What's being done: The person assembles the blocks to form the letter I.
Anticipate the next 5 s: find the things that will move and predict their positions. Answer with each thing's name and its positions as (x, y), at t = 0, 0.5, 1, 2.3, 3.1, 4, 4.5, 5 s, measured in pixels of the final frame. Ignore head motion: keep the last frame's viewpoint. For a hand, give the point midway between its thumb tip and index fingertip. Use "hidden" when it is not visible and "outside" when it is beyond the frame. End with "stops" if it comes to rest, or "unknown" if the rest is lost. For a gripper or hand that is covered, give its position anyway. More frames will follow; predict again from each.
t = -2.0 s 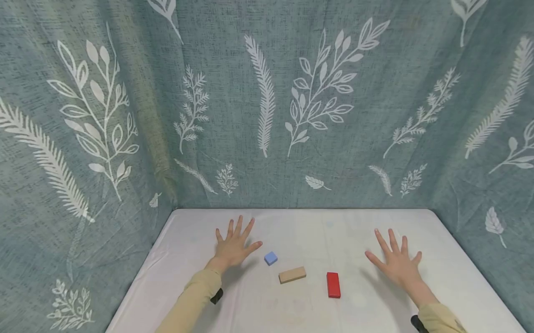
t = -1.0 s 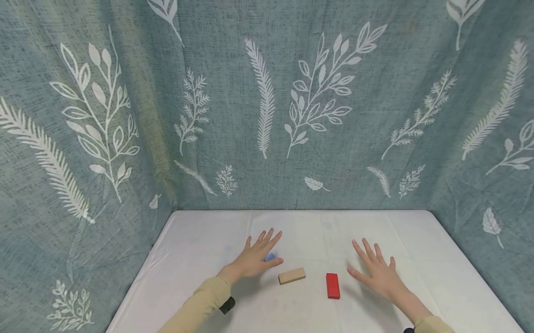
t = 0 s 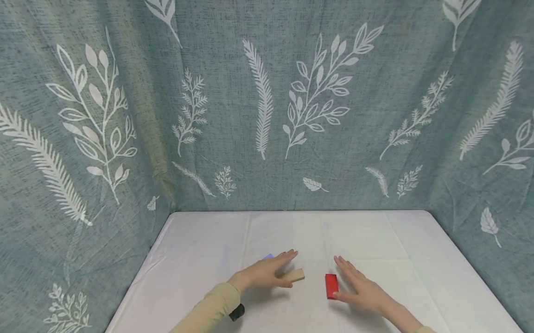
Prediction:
left hand: (284, 264) (282, 274) (282, 275) stops
right hand: (321, 271) (318, 281) (318, 283) (321, 282) (321, 280) (318, 280) (317, 283) (312, 288)

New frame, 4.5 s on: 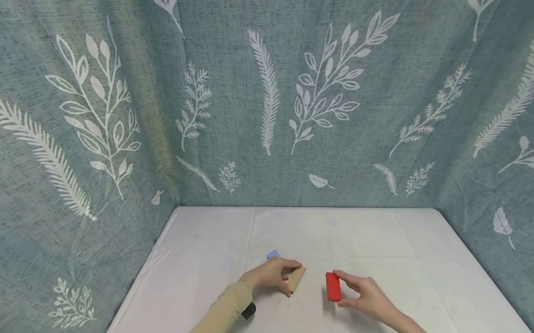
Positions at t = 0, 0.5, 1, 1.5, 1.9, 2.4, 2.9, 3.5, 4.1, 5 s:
red rectangular block: (334, 286) (329, 292) (326, 298) (324, 303) stops
right hand: (321, 283) (317, 287) (314, 292) (311, 299) (310, 302) (310, 303) (310, 304) (310, 302) (310, 296) (308, 302)

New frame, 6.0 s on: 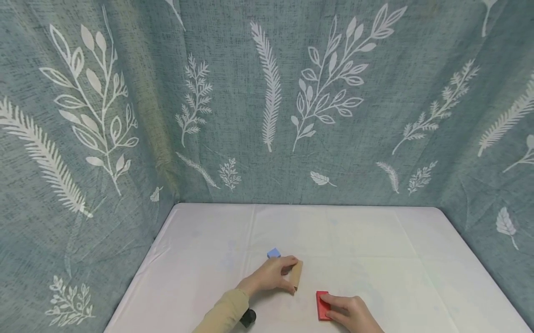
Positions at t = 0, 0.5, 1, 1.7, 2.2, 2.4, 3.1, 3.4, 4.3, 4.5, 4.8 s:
long natural wood block: (295, 275) (298, 263) (301, 257) (309, 249) (315, 246) (316, 250) (320, 257) (320, 261) (320, 270) stops
left hand: (286, 272) (289, 259) (292, 254) (300, 247) (305, 245) (306, 248) (310, 254) (311, 257) (311, 267) stops

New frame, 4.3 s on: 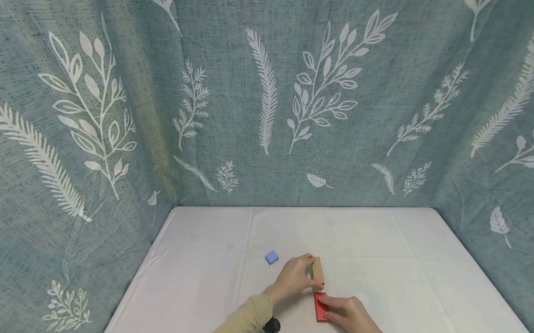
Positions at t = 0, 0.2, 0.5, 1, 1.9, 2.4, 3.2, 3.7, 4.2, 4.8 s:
right hand: (308, 301) (308, 301) (308, 301) (309, 300) (308, 301) (308, 301) (308, 300) (307, 289) stops

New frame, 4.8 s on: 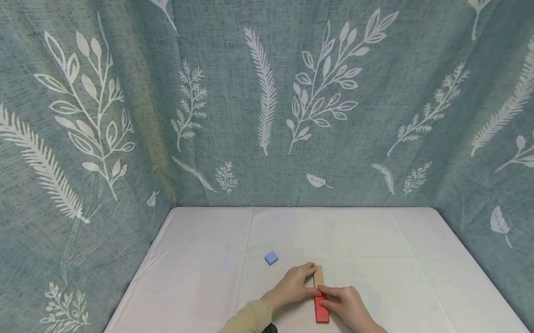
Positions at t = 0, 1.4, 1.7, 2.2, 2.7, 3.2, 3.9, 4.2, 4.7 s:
small blue square block: (271, 258) (271, 258) (271, 258) (271, 258) (271, 257) (271, 257) (270, 258) (271, 255) (272, 245)
left hand: (307, 276) (270, 241) (263, 249) (261, 255) (260, 256) (260, 256) (260, 256) (259, 254) (261, 243)

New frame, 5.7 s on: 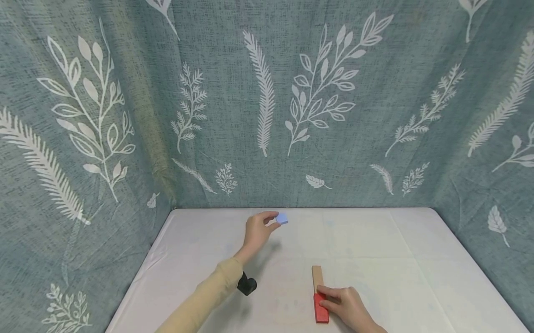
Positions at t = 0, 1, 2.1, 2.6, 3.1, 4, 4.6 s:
small blue square block: (281, 218) (304, 229) (313, 239) (314, 245) (314, 250) stops
left hand: (269, 217) (291, 227) (299, 236) (300, 243) (301, 247) stops

